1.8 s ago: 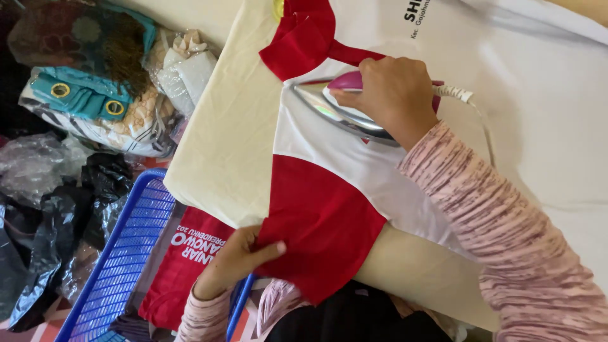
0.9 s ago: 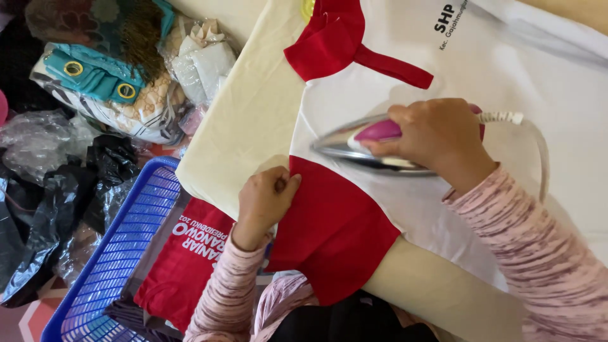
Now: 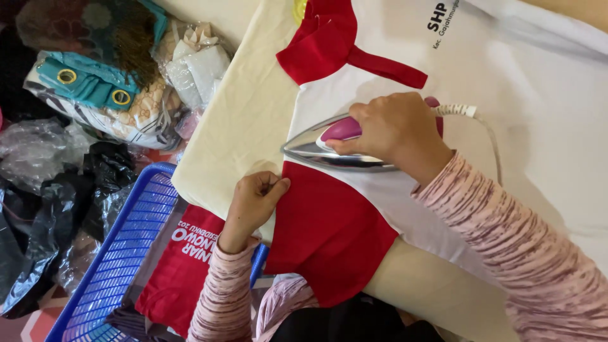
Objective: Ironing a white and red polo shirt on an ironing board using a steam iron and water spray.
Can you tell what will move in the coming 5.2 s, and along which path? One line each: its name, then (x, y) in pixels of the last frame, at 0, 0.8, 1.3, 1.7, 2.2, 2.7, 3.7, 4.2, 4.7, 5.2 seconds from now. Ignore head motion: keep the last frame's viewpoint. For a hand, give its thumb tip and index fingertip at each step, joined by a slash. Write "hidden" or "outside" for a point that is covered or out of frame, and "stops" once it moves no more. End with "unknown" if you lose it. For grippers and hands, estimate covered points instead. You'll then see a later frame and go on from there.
white and magenta steam iron: (361, 141) (364, 118) (431, 181) (438, 213) (446, 221) (517, 209) (482, 238) outside (591, 307) outside
left hand: (286, 180)/(281, 194) (286, 177)/(281, 190) (282, 176)/(269, 194) (277, 173)/(267, 191) (277, 169)/(268, 177) (374, 241)/(352, 226) (355, 228)/(351, 222) (356, 224)/(346, 220) (387, 238)/(392, 217) (403, 260)/(418, 231)
right hand: (329, 146)/(365, 128) (329, 109)/(368, 106) (407, 168)/(456, 168) (409, 203)/(453, 208) (418, 212)/(457, 216) (491, 196)/(534, 214) (445, 236)/(491, 240) (601, 260)/outside (566, 292)/(602, 309) outside

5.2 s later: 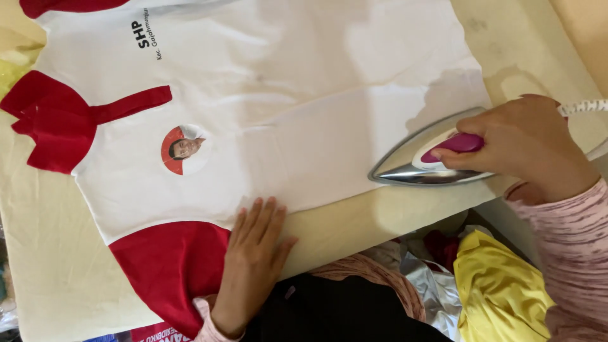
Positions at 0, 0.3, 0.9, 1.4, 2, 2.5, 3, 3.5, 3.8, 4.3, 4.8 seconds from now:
white and magenta steam iron: (456, 152) (481, 102) (471, 74) (441, 131) (449, 133) (446, 136) (417, 129) (376, 117) (341, 163) (318, 166) (297, 128)
left hand: (292, 237)/(282, 208) (304, 238)/(294, 202) (309, 241)/(306, 207) (310, 242)/(307, 207) (308, 239)/(295, 202) (306, 239)/(293, 205) (284, 242)/(284, 215) (243, 231)/(240, 207) (236, 225)/(212, 196) (221, 228)/(185, 202) (229, 228)/(184, 203)
right hand: (438, 155)/(482, 150) (466, 72)/(506, 95) (449, 36)/(493, 67) (418, 127)/(450, 118) (424, 137)/(460, 125) (422, 132)/(466, 129) (393, 133)/(416, 125) (348, 115)/(389, 117) (314, 168)/(348, 153) (294, 180)/(330, 164) (268, 126)/(310, 124)

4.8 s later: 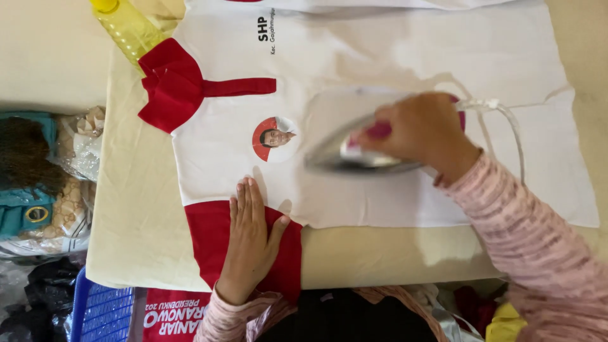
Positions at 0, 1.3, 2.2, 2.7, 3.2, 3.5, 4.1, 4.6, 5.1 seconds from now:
white and magenta steam iron: (382, 143) (350, 104) (369, 171) (490, 104) (400, 163) (529, 114) (444, 176) (538, 156) (555, 175)
left hand: (286, 217)/(253, 181) (261, 209)/(246, 177) (257, 210)/(244, 178) (255, 209)/(242, 176) (277, 189)/(282, 160) (321, 166)/(326, 129) (322, 165)/(313, 115) (318, 153)/(292, 103) (318, 153)/(285, 110)
right hand: (355, 133)/(394, 142) (319, 72)/(361, 93) (345, 153)/(384, 159) (481, 59)/(508, 89) (375, 148)/(416, 155) (529, 70)/(553, 107) (420, 167)/(459, 175) (511, 134)/(539, 156) (529, 156)/(568, 182)

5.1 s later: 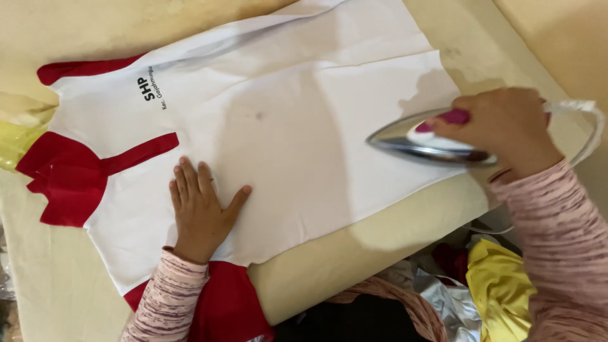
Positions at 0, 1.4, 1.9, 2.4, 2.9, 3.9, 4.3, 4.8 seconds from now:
white and magenta steam iron: (450, 136) (449, 135) (434, 95) (299, 193) (283, 151) (243, 123) (381, 106) (507, 32)
left hand: (248, 191)/(201, 164) (243, 190)/(196, 161) (243, 192)/(195, 164) (239, 199)/(200, 169) (246, 209)/(188, 172) (209, 192)/(145, 176) (204, 194)/(141, 176) (200, 197)/(139, 178)
right hand: (423, 128)/(463, 137) (422, 135)/(449, 129) (419, 63)/(461, 89) (320, 186)/(347, 166) (296, 146)/(317, 127) (215, 98)/(259, 99) (373, 72)/(411, 97) outside/(540, 27)

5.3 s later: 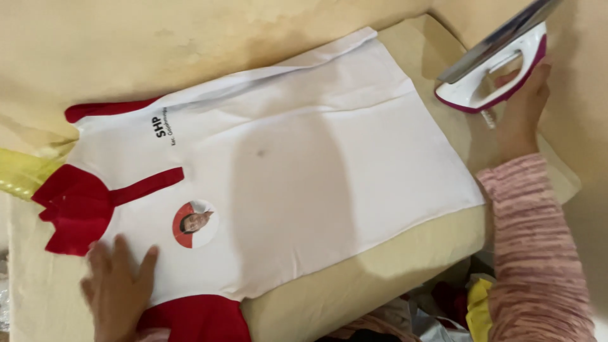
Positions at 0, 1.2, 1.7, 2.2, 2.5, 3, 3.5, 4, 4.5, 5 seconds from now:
white and magenta steam iron: (496, 65) (438, 77) stops
white and red polo shirt: (261, 154) (270, 203) (273, 209) (291, 218) (292, 217) (292, 222) (285, 221) (282, 219) (282, 220) (285, 214)
right hand: (547, 64)/(512, 69) (465, 203)/(491, 228) (397, 175)/(399, 155) (338, 100)/(338, 80) (337, 84)/(349, 66) (393, 86)/(399, 75) (387, 84)/(393, 82) (385, 88)/(393, 88) (386, 80)/(392, 86) (379, 72)/(381, 85)

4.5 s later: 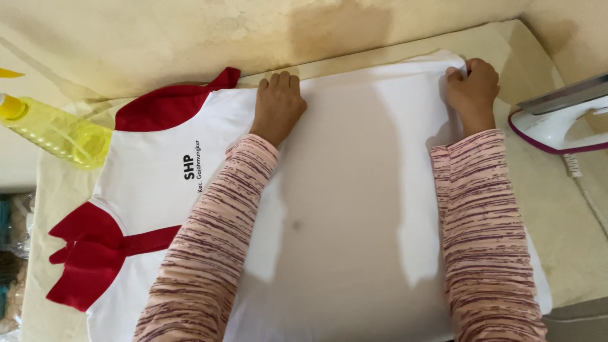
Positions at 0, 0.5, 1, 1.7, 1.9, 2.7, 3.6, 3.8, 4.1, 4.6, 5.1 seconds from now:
left hand: (287, 95)/(292, 89) (273, 88)/(275, 85) (282, 85)/(280, 65) (268, 94)/(268, 81) (266, 91)/(263, 74) (253, 99)/(239, 92) (290, 134)/(278, 106) (279, 125)/(267, 100) (249, 146)/(238, 121) (214, 159)/(194, 134) (204, 152)/(184, 131)
right hand: (452, 70)/(458, 78) (449, 62)/(446, 78) (430, 43)/(437, 49) (439, 57)/(448, 70) (440, 54)/(443, 59) (435, 60)/(455, 69) (422, 46)/(430, 35) (314, 80)/(303, 62) (289, 134)/(283, 108) (450, 127)/(458, 96) (589, 106)/(596, 110)

